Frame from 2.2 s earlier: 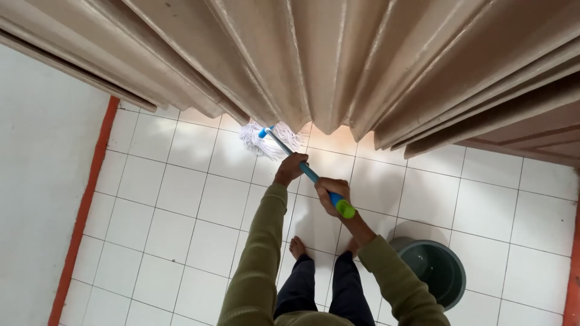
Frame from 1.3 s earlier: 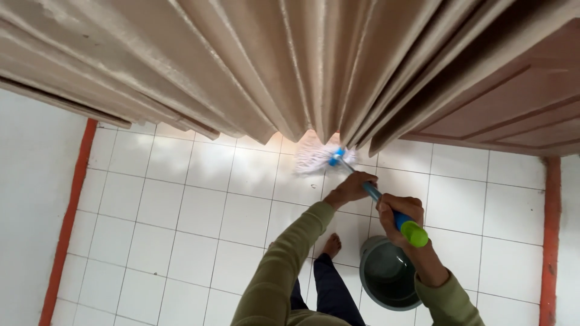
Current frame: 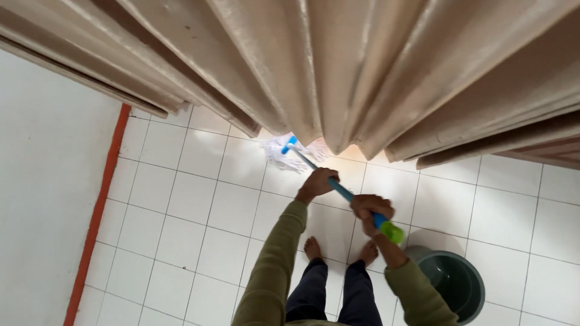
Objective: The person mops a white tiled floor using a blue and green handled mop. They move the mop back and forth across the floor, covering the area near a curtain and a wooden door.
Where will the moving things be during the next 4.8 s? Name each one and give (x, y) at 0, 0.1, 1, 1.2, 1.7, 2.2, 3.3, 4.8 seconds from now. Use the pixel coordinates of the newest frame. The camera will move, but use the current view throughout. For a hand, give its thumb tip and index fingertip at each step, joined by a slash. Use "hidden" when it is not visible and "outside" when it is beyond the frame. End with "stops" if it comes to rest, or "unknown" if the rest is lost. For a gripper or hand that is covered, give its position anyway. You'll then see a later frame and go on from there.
string mop with blue and green handle: (313, 166) (299, 165) (346, 188) (397, 198) (507, 227) (501, 229) (310, 184) (433, 228)
left hand: (338, 185)/(340, 180) (325, 184)/(325, 180) (370, 196)/(359, 197) (417, 205)/(402, 207) (514, 245)/(506, 243) (513, 249)/(509, 254) (324, 191)/(324, 190) (459, 238)/(452, 242)
right hand: (356, 208)/(352, 213) (339, 207)/(336, 213) (404, 237)/(403, 249) (480, 254)/(473, 269) outside outside (365, 216)/(367, 230) (573, 274)/outside

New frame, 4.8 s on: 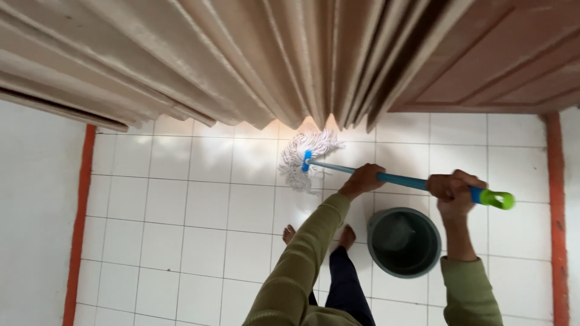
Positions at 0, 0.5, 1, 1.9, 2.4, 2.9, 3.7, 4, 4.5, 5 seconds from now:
string mop with blue and green handle: (350, 170) (277, 163) (234, 173) (356, 187) (375, 193) (317, 182) (276, 178) (269, 177) stops
left hand: (384, 180)/(377, 184) (310, 170)/(312, 162) (264, 180)/(264, 177) (387, 191)/(387, 183) (409, 202)/(410, 206) (347, 195)/(349, 185) (304, 189)/(310, 181) stops
right hand: (449, 178)/(460, 195) (336, 165)/(337, 177) (268, 186)/(272, 199) (457, 193)/(456, 209) (482, 212)/(494, 230) (396, 196)/(399, 212) (326, 193)/(329, 211) (317, 187)/(319, 205) (319, 187)/(322, 204) (321, 189)/(324, 206)

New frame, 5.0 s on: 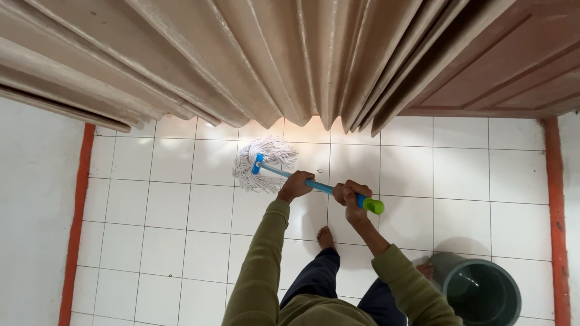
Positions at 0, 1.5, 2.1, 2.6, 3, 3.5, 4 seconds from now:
string mop with blue and green handle: (286, 175) (385, 141) (519, 141) (524, 147) (444, 144) (361, 141) (394, 143)
left hand: (312, 187)/(317, 179) (392, 158)/(393, 156) (509, 165)/(514, 163) (529, 167)/(528, 170) (460, 162)/(461, 156) (371, 156)/(372, 153) (398, 155)/(398, 156)
right hand: (343, 185)/(346, 202) (471, 157)/(463, 165) outside outside (578, 150)/(575, 168) (434, 149)/(438, 164) (482, 148)/(489, 166)

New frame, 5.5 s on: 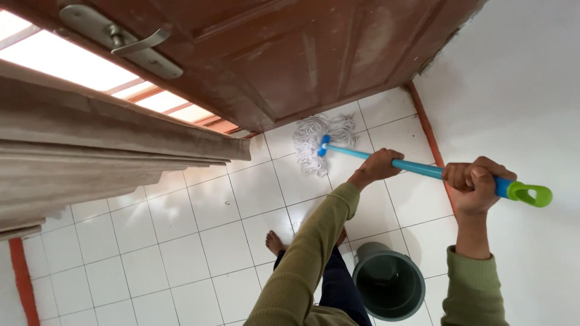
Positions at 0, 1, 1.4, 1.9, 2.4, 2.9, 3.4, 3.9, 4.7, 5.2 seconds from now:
string mop with blue and green handle: (365, 156) (237, 188) (266, 181) (364, 161) (409, 158) (356, 176) (270, 193) (223, 213) (265, 217) (380, 200)
left hand: (400, 165)/(397, 169) (265, 189)/(265, 190) (298, 174)/(295, 179) (395, 158)/(387, 165) (428, 171)/(426, 174) (394, 182)/(390, 184) (308, 189)/(307, 187) (261, 205)/(259, 204) (301, 203)/(298, 205) (406, 202)/(403, 201)
right hand: (471, 169)/(481, 184) (277, 191)/(284, 204) (319, 176)/(323, 192) (457, 164)/(466, 188) (503, 187)/(507, 212) (465, 193)/(469, 211) (323, 197)/(331, 214) (260, 219)/(268, 232) (315, 232)/(325, 249) (468, 251)/(466, 274)

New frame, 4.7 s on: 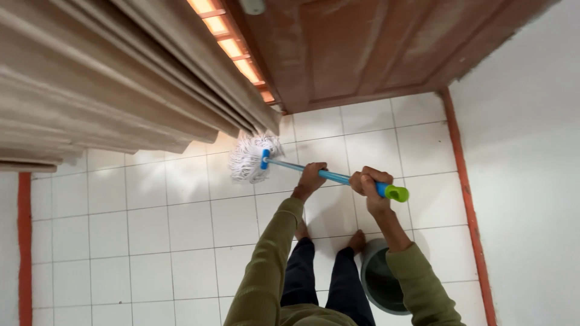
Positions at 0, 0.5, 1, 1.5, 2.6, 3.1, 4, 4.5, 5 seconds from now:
string mop with blue and green handle: (300, 168) (418, 164) (475, 167) (404, 168) (303, 175) (388, 170) (534, 221) (517, 216) (466, 178)
left hand: (328, 172)/(325, 173) (434, 182)/(432, 180) (481, 188)/(482, 189) (429, 183)/(428, 180) (328, 178)/(327, 178) (411, 173)/(409, 175) (534, 247)/(534, 247) (513, 247)/(512, 245) (446, 200)/(451, 199)
right hand: (361, 172)/(368, 191) (519, 193)/(511, 218) outside (526, 184)/(522, 201) (373, 167)/(380, 184) (489, 174)/(493, 199) outside outside (557, 248)/(533, 261)

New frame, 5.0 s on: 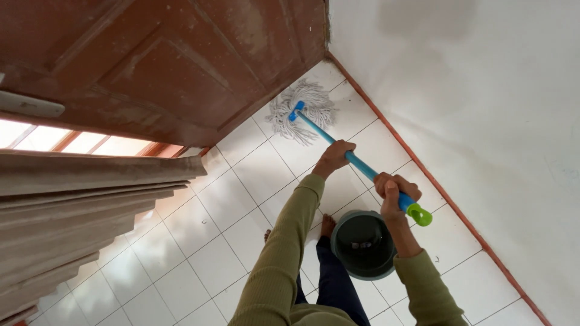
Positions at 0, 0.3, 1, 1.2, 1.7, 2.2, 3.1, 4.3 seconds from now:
string mop with blue and green handle: (331, 140) (339, 157) (309, 153) (293, 152) (250, 169) (223, 187) (303, 148) (190, 203)
left hand: (349, 158)/(349, 156) (371, 173)/(377, 165) (336, 174)/(341, 173) (326, 170)/(327, 168) (292, 171)/(291, 170) (260, 186)/(259, 185) (347, 153)/(343, 154) (237, 192)/(237, 187)
right hand: (390, 176)/(382, 196) (411, 177)/(408, 206) (357, 200)/(353, 217) (327, 199)/(329, 219) (299, 169)/(307, 187) (261, 181)/(274, 197) (345, 167)/(362, 187) (217, 198)/(230, 211)

